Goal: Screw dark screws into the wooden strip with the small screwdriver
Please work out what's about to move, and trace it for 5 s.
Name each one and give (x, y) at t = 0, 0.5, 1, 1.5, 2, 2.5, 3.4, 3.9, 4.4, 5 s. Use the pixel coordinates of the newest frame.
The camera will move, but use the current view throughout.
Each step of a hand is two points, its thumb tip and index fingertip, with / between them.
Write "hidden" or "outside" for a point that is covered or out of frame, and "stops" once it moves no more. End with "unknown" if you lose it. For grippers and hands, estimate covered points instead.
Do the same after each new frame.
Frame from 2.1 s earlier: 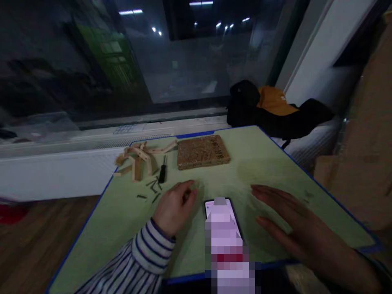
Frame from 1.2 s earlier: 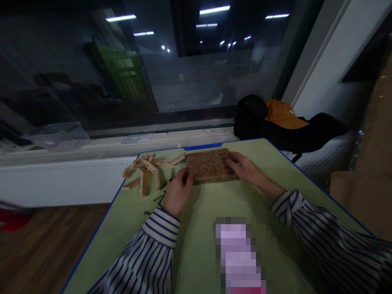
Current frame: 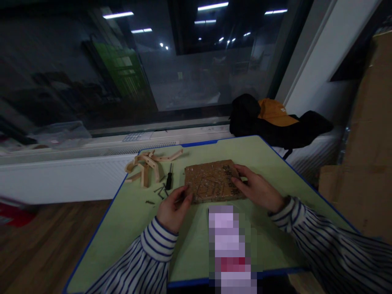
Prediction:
smartphone: (228, 242) (228, 242) (228, 241) (228, 244) (218, 215) stops
curved wooden strip with two holes: (153, 164) (153, 164) (153, 164) (153, 164) (153, 164) (153, 164) (153, 164) (153, 164) (155, 161) (160, 157)
left hand: (190, 195)/(188, 188) (184, 204)/(181, 198) (211, 223)/(216, 216) (209, 223)/(215, 216) (191, 197)/(185, 191) (193, 193)/(188, 189) (160, 170)/(162, 173) (133, 171)/(137, 172) (134, 171)/(138, 172) (142, 165)/(143, 162)
right hand: (232, 178)/(229, 166) (244, 183)/(240, 177) (234, 212)/(226, 211) (234, 215)/(225, 212) (236, 189)/(231, 176) (236, 191)/(232, 177) (217, 166)/(211, 164) (168, 168)/(168, 164) unknown

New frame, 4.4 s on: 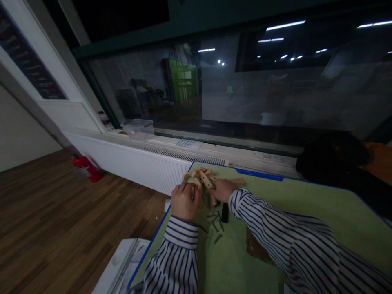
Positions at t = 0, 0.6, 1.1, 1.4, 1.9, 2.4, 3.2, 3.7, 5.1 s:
curved wooden strip with two holes: (215, 183) (224, 183) (246, 196) (254, 213) (292, 225) (282, 232) (273, 240) (267, 237) (269, 235)
left hand: (196, 187)/(196, 187) (212, 190)/(208, 183) (248, 192)/(247, 205) (256, 208)/(251, 222) (249, 212)/(245, 227) (250, 225)/(248, 233) (252, 227)/(250, 237) (251, 227)/(250, 236) (270, 256)/(262, 250)

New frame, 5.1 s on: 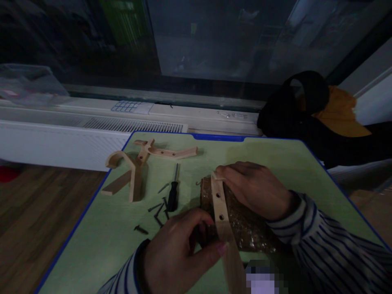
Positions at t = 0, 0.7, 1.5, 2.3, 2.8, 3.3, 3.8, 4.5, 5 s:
curved wooden strip with two holes: (222, 219) (222, 219) (222, 219) (222, 219) (222, 219) (226, 240) stops
left hand: (222, 244)/(215, 235) (221, 244)/(215, 233) (221, 243)/(216, 229) (221, 243)/(216, 230) (217, 240)/(213, 225) (160, 183)/(162, 188) (121, 224)/(126, 219) (132, 228)/(140, 220) (139, 227)/(149, 216)
right hand: (226, 179)/(217, 178) (225, 178)/(219, 174) (224, 179)/(219, 171) (226, 179)/(218, 172) (227, 183)/(219, 162) (260, 176)/(253, 165) (261, 219)/(241, 206) (178, 227)/(183, 227) unknown

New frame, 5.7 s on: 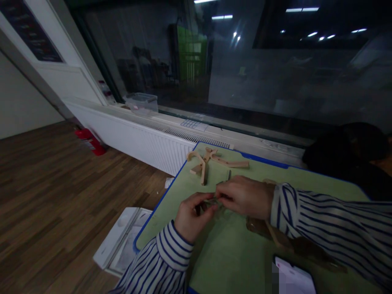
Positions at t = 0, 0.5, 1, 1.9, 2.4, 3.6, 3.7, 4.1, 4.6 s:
curved wooden strip with two holes: (276, 229) (276, 229) (276, 229) (276, 229) (276, 229) (270, 211) stops
dark screw: (216, 201) (235, 202) (263, 214) (271, 211) (283, 208) (270, 195) stops
left hand: (215, 206)/(215, 198) (233, 203)/(234, 205) (255, 216)/(261, 210) (262, 212)/(260, 210) (265, 207)/(268, 211) (280, 243)/(281, 224) (277, 235)/(282, 226) (277, 239)/(281, 230) (280, 240)/(284, 232)
right hand: (217, 201)/(216, 197) (243, 206)/(236, 204) (282, 228)/(265, 217) (298, 224)/(277, 215) (295, 204)/(277, 201) (280, 200)/(271, 194) (279, 200)/(270, 195) (278, 201)/(269, 197) (276, 201)/(267, 198)

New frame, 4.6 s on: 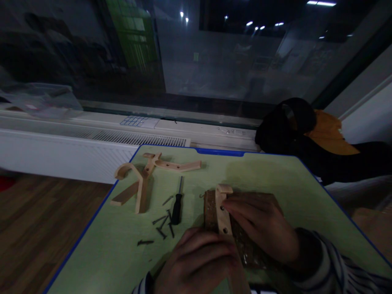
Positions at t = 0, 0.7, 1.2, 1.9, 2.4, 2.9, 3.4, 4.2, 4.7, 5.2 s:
small black-handled screwdriver: (178, 203) (178, 203) (178, 203) (178, 203) (178, 203) (179, 205) (169, 193) (240, 208) (276, 182) (257, 186)
left hand: outside/(243, 267) outside/(245, 267) (236, 293)/(244, 267) (235, 292)/(243, 263) (176, 217)/(177, 213) (183, 210)/(174, 208) (169, 203)/(164, 200) (230, 221)/(233, 195) (219, 231)/(220, 218) (225, 273)/(245, 253)
right hand: (232, 210)/(223, 209) (232, 212)/(221, 209) (233, 211)/(220, 209) (228, 213)/(221, 207) (244, 214)/(240, 211) (248, 219)/(240, 213) (261, 216)/(256, 215) (274, 241)/(274, 216) (273, 195)/(275, 171) (255, 193)/(264, 178)

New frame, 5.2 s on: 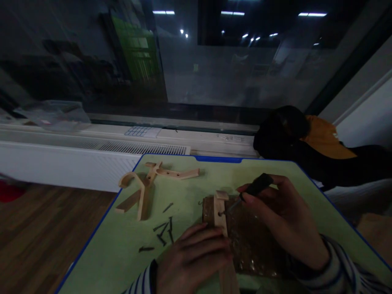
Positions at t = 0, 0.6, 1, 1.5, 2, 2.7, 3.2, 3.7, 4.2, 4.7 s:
small black-handled screwdriver: (250, 191) (245, 194) (244, 195) (241, 198) (237, 198) stops
left hand: (221, 277)/(240, 257) (224, 271)/(243, 259) (227, 277)/(238, 261) outside/(238, 261) (226, 288)/(237, 259) (224, 286)/(224, 242) (212, 247)/(217, 231) (217, 255)/(219, 233) (215, 250)/(219, 224) (214, 248)/(224, 230)
right hand: (247, 198)/(256, 184) (245, 205)/(255, 188) (243, 204)/(252, 188) (245, 211)/(250, 191) (240, 212)/(243, 190) (236, 211)/(243, 190) stops

